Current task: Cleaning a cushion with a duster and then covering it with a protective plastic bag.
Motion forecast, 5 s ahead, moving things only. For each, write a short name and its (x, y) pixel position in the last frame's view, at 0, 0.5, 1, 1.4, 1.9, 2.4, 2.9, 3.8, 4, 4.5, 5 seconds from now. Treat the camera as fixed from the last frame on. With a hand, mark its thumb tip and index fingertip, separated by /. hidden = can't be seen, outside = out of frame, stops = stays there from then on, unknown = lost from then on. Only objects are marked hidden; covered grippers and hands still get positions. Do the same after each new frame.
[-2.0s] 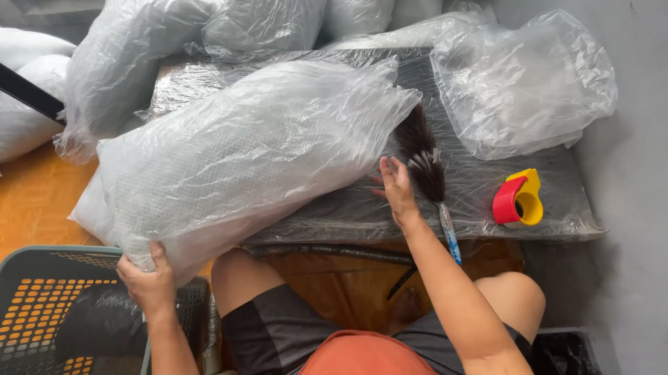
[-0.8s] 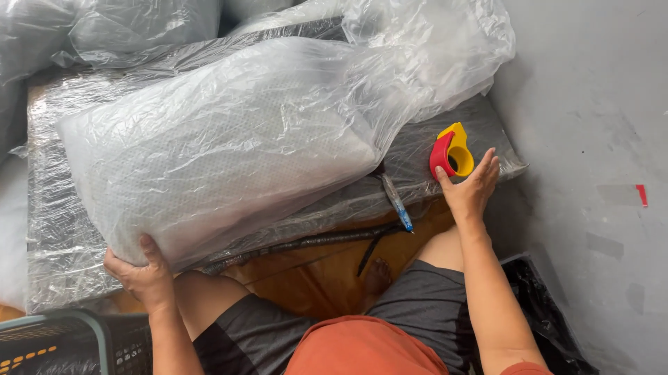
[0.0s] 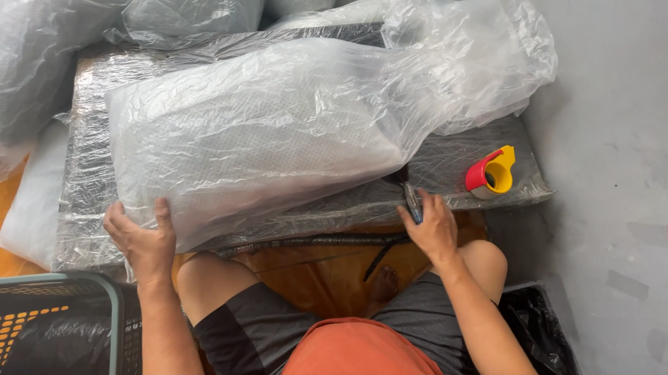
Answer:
white cushion in clear plastic bag: (259, 133) (260, 138) (264, 141) (266, 141) (260, 149) (254, 140) (254, 140) (237, 145) (243, 140) (249, 154) (247, 158)
dark feather duster with blue handle: (410, 196) (465, 128) (276, 141) (417, 79) (379, 106) (407, 116) (192, 288) (371, 89) (372, 60) (195, 280) (399, 54)
left hand: (164, 200)/(119, 201) (283, 160)/(247, 130) (299, 144)/(267, 111) (304, 142)/(261, 109) (302, 147)/(259, 114) (164, 175)/(126, 158) (119, 294)/(139, 271) (162, 251)/(190, 241) (153, 240)/(177, 232) (140, 207)/(123, 213) (273, 239)/(231, 228)
right hand: (399, 209)/(422, 190) (449, 197)/(446, 200) (356, 234)/(350, 202) (434, 179)/(437, 156) (405, 196)/(409, 168) (409, 218)/(403, 205) (299, 308)/(291, 290) (390, 173)/(404, 178) (386, 151)/(406, 152) (306, 326)/(306, 320) (411, 144)/(430, 153)

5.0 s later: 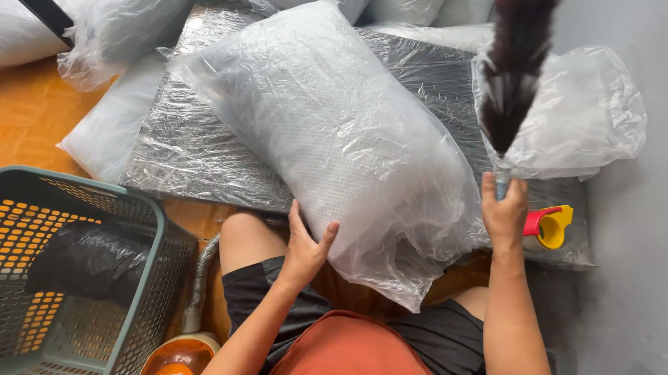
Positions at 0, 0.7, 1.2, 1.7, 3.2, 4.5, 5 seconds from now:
white cushion in clear plastic bag: (334, 141) (331, 150) (316, 156) (309, 158) (336, 152) (335, 153) (324, 153)
dark feather duster with blue handle: (511, 89) (274, 278) (454, 130) (427, 82) (368, 214) (312, 215) (428, 142)
left hand: (337, 221)/(294, 199) (242, 198)/(197, 178) (301, 233)/(244, 200) (303, 237)/(249, 205) (243, 218)/(213, 200) (178, 219)/(177, 213) (247, 197)/(236, 198)
right hand: (485, 175)/(499, 189) (368, 317)/(375, 309) (463, 197)/(459, 211) (477, 135)/(486, 149) (423, 283)/(430, 271) (386, 308)/(395, 293) (374, 237)/(392, 241)

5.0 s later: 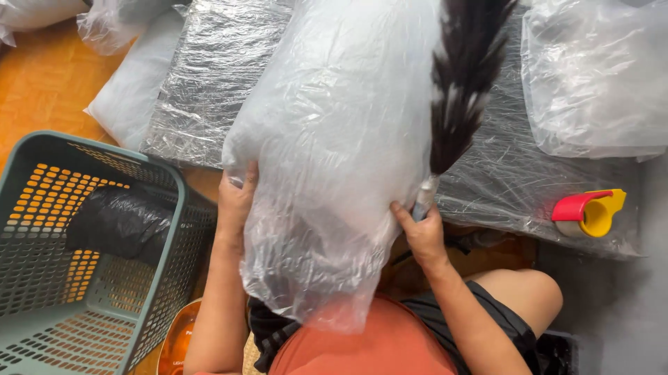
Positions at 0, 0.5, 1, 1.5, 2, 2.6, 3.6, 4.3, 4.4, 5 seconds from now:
white cushion in clear plastic bag: (339, 115) (367, 111) (363, 118) (371, 121) (368, 123) (367, 128) (373, 111) (403, 103) (403, 103) (372, 94)
dark feather duster with blue handle: (457, 104) (482, 131) (532, 146) (556, 171) (546, 170) (357, 251) (337, 260) (392, 222) (384, 220) (441, 147)
left hand: (257, 159)/(248, 159) (298, 183)/(277, 188) (255, 188)/(247, 198) (260, 210)/(254, 227) (242, 211)/(236, 217) (243, 213)/(239, 222) (238, 207)/(226, 202) (343, 186)/(338, 151) (407, 203)/(411, 164) (386, 231)/(375, 195)
right hand: (388, 206)/(408, 212) (437, 224)/(444, 236) (456, 237)/(468, 247) (462, 251)/(466, 264) (454, 254)/(464, 265) (454, 270)/(450, 268) (430, 270)/(426, 270) (439, 275)/(441, 272) (437, 274)/(438, 273) (461, 236)/(462, 229)

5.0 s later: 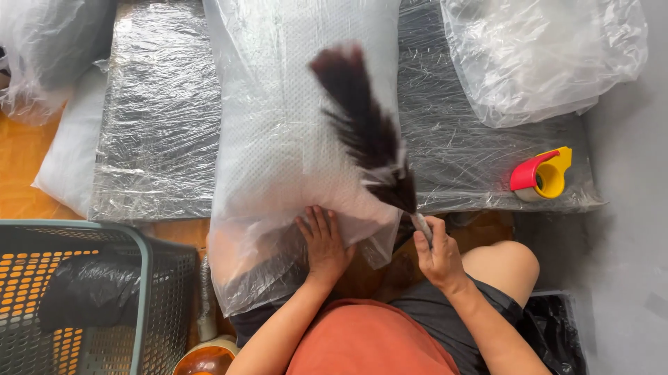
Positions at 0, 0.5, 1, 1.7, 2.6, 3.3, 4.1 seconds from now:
white cushion in clear plastic bag: (303, 115) (307, 105) (306, 101) (314, 111) (301, 105) stops
dark feather duster with blue handle: (378, 151) (433, 55) (286, 81) (277, 112) (297, 261) (371, 69) (443, 55)
left hand: (355, 241)/(332, 210) (354, 240)/(333, 206) (356, 240)/(335, 205) (356, 240)/(339, 203) (372, 232)/(329, 204) (349, 240)/(332, 205) (348, 240)/(330, 205)
right hand: (417, 232)/(419, 225) (439, 137)/(447, 126) (349, 160)/(342, 124) (364, 166)/(357, 136) (393, 259)/(379, 240) (423, 142)/(426, 120) (452, 116)/(469, 102)

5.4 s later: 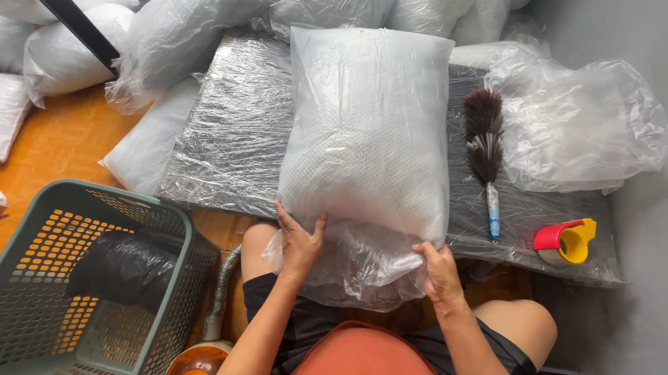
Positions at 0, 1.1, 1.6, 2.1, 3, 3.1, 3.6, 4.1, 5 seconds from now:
white cushion in clear plastic bag: (367, 141) (371, 150) (379, 143) (380, 125) (372, 140) (373, 140) (370, 142) (371, 148) (370, 147)
left hand: (329, 215)/(277, 202) (313, 280)/(320, 249) (316, 209)/(296, 196) (333, 165)/(299, 143) (268, 249)/(271, 249) (271, 254)/(271, 259) (265, 253)/(247, 269) (266, 255)/(252, 267) (353, 304)/(327, 251)
right hand: (412, 247)/(418, 233) (322, 311)/(311, 274) (446, 208)/(474, 201) (390, 199)/(425, 192) (400, 287)/(404, 286) (403, 285)/(407, 287) (432, 299)/(431, 291) (411, 280)/(438, 267) (377, 327)/(373, 320)

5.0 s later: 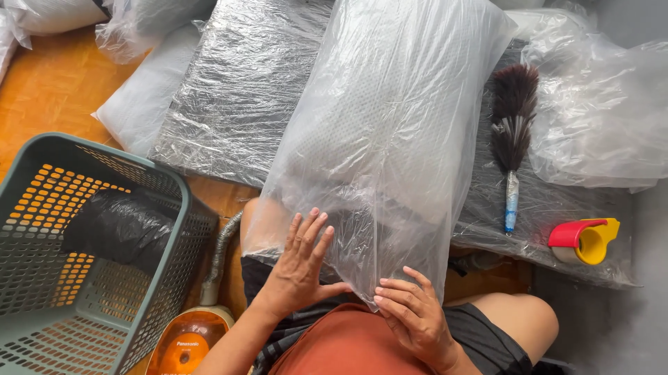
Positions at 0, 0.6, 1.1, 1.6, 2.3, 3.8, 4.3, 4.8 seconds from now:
left hand: (354, 284)/(333, 229) (338, 265)/(348, 248) (336, 266)/(350, 249) (336, 271)/(350, 249) (356, 177)/(359, 141) (348, 183)/(352, 144) (355, 185)/(353, 141) (343, 185)/(346, 151)
right hand: (378, 310)/(376, 302) (376, 299)/(378, 275) (369, 203)/(375, 170) (371, 201)/(374, 175) (369, 204)/(379, 172) (374, 206)/(374, 180) (373, 205)/(374, 179) (372, 226)/(361, 208)

